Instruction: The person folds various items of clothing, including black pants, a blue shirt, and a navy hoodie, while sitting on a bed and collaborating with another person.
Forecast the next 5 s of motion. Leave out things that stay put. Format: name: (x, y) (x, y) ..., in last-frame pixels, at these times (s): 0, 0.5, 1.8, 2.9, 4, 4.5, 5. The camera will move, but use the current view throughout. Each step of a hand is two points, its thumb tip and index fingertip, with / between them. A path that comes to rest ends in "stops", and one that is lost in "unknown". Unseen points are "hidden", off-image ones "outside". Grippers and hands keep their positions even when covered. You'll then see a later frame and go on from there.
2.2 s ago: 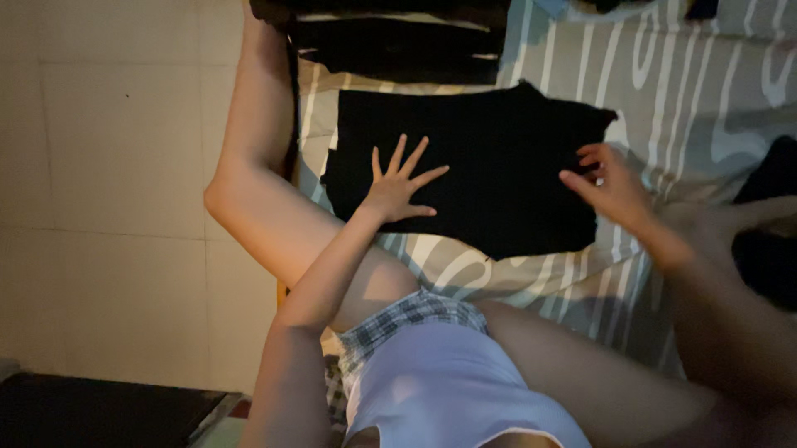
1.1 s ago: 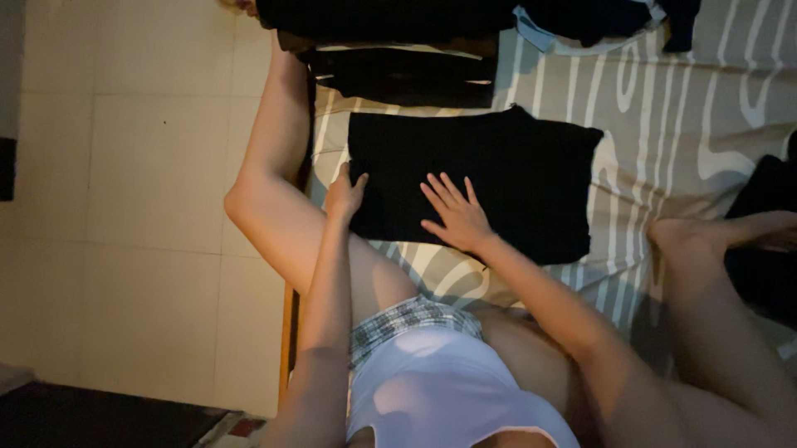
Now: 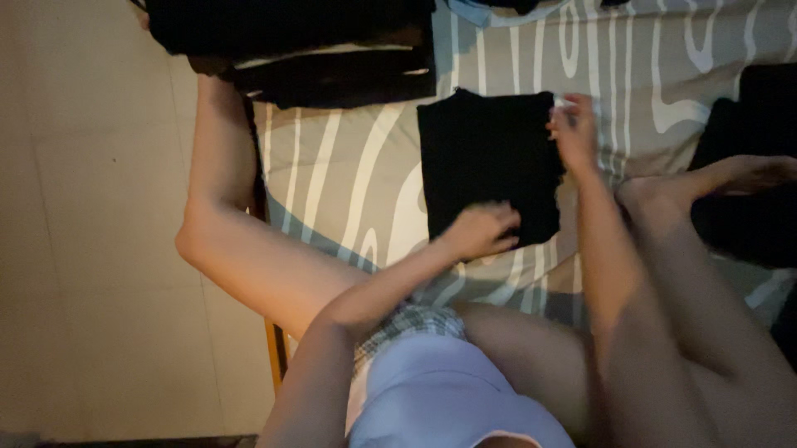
black top: (489, 168) (510, 186) outside outside outside stops
navy long-sleeved top with white trim: (517, 4) (517, 4) (517, 4) (517, 4) (517, 4) (517, 4) outside
left hand: (511, 236)/(511, 221) (514, 142)/(504, 118) outside unknown
right hand: (558, 116)/(566, 106) (541, 225)/(550, 225) outside outside (533, 75)/(525, 66) (525, 133)/(564, 87) (519, 126)/(566, 76)

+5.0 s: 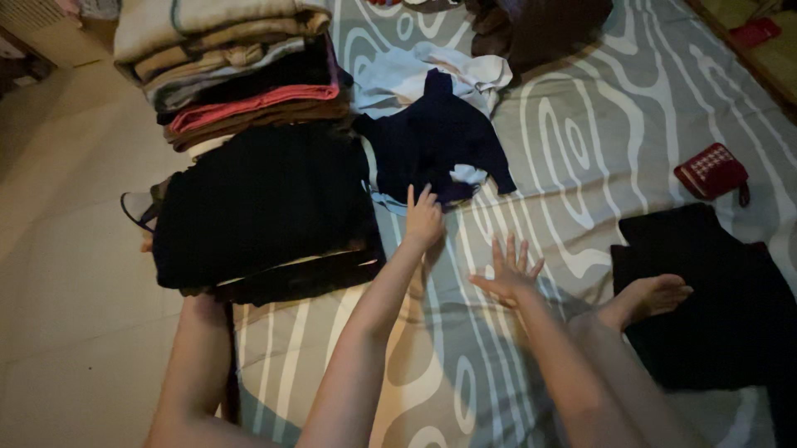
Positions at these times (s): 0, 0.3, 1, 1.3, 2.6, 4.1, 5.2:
navy long-sleeved top with white trim: (432, 147) (419, 169) (428, 187) (429, 188) (428, 184) (428, 185) (420, 236)
left hand: (442, 214)/(436, 205) (435, 235)/(426, 243) (393, 278)/(402, 281) (390, 279)/(402, 282) (386, 282)/(400, 285) (388, 283)/(401, 285) (379, 354)/(372, 329)
right hand: (469, 280)/(497, 237) (468, 278)/(498, 236) (467, 279)/(494, 244) (468, 281)/(493, 246) (465, 280)/(491, 248) (465, 280)/(490, 247) (444, 275)/(442, 278)

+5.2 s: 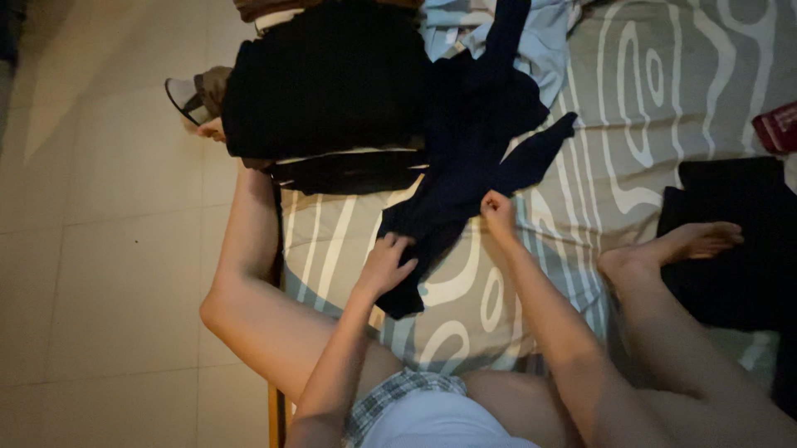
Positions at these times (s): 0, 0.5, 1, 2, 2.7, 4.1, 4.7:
navy long-sleeved top with white trim: (467, 162) (479, 167) (464, 177) (482, 193) (493, 225) (489, 228) (492, 215)
left hand: (416, 265)/(412, 242) (447, 255)/(445, 243) (440, 235)/(434, 229) (482, 260)/(482, 249) (459, 196)/(470, 172) (469, 199)/(462, 172) (519, 253)/(515, 232)
right hand: (483, 204)/(482, 207) (470, 208)/(476, 189) (442, 233)/(443, 209) (497, 184)/(492, 179) (505, 256)/(516, 243) (498, 174)/(506, 156) (476, 196)/(479, 189)

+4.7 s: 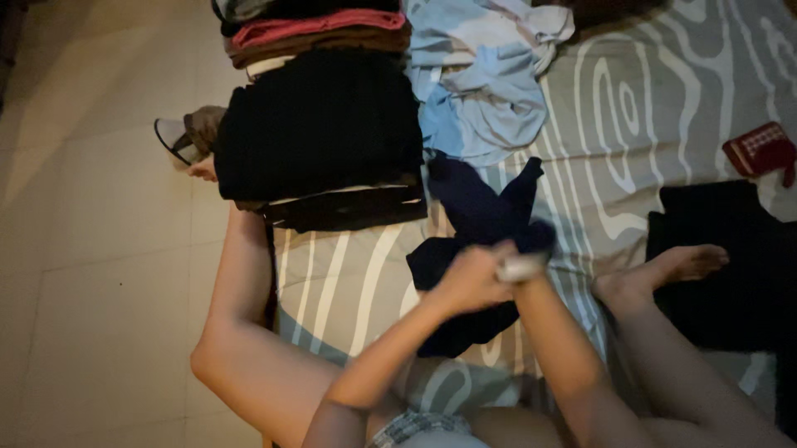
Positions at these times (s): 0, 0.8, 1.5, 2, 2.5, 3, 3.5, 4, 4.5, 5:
navy long-sleeved top with white trim: (483, 236) (498, 257) (506, 240) (473, 266) (461, 242) (430, 270) (434, 281) (433, 260) (443, 250) (462, 236)
left hand: (514, 276)/(508, 254) (529, 309)/(515, 309) (529, 305)/(535, 260) (428, 217)/(423, 202) (338, 260)/(344, 240) (315, 268)/(300, 246) (420, 237)/(422, 227) (409, 207)/(402, 210) (457, 195)/(463, 191) (483, 146)/(488, 139)
right hand: (465, 217)/(468, 210) (469, 220)/(471, 213) (465, 230)/(467, 223) (462, 246)/(463, 237) (607, 157)/(613, 141) (653, 142)/(660, 133) (429, 235)/(442, 221) (447, 207)/(443, 196) (458, 194)/(454, 188) (494, 215)/(493, 168)

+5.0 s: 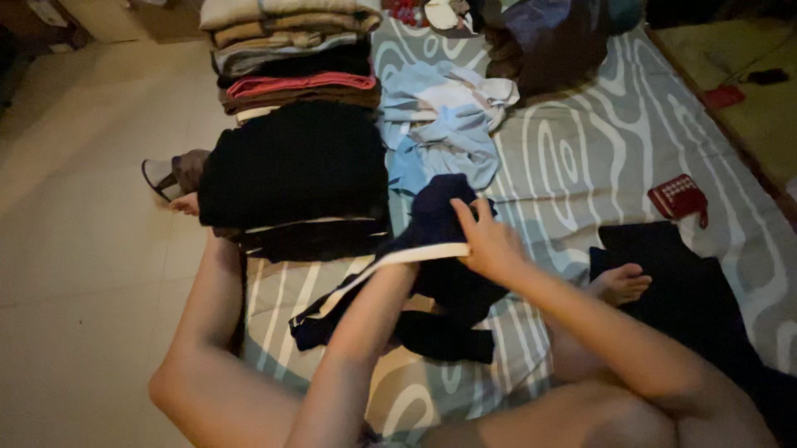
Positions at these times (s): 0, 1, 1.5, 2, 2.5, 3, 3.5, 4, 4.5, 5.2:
navy long-sleeved top with white trim: (436, 271) (443, 280) (454, 275) (494, 263) (458, 267) (441, 266) (450, 273) (450, 266) (456, 276) (442, 279)
left hand: (455, 190)/(459, 184) (484, 228)/(483, 213) (500, 244)/(500, 224) (396, 275)/(391, 266) (329, 274)/(319, 274) (353, 288)/(342, 280) (439, 281)/(440, 276) (455, 284)/(447, 271) (452, 269)/(452, 247) (361, 251)/(349, 262)
right hand: (464, 250)/(461, 208) (449, 258)/(436, 240) (492, 232)/(484, 221) (611, 190)/(609, 189) (541, 215)/(544, 212) (491, 265)/(500, 233) (463, 271)/(468, 273) (471, 281)/(454, 264) (451, 274)/(457, 237) (448, 283)/(458, 276)

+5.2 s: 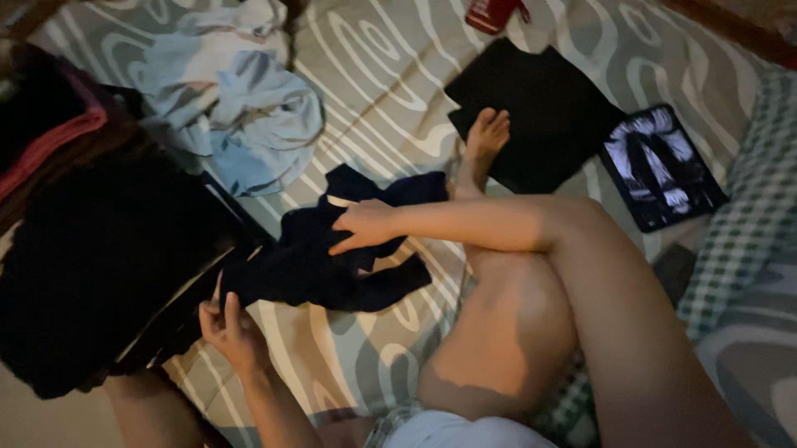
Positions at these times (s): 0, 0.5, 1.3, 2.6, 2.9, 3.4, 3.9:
navy long-sleeved top with white trim: (330, 255) (341, 244) (347, 250) (278, 237) (294, 225) (340, 242) (314, 271)
left hand: (230, 295)/(227, 315) (302, 301)/(288, 284) (292, 267)/(291, 258) outside outside (254, 355)/(237, 357) (300, 334)/(283, 328)
right hand: (335, 256)/(345, 237) (387, 285)/(364, 277) (396, 215)/(387, 189) (400, 58)/(392, 43) (427, 57)/(420, 45) (454, 150)/(436, 132) (363, 210)/(353, 213)

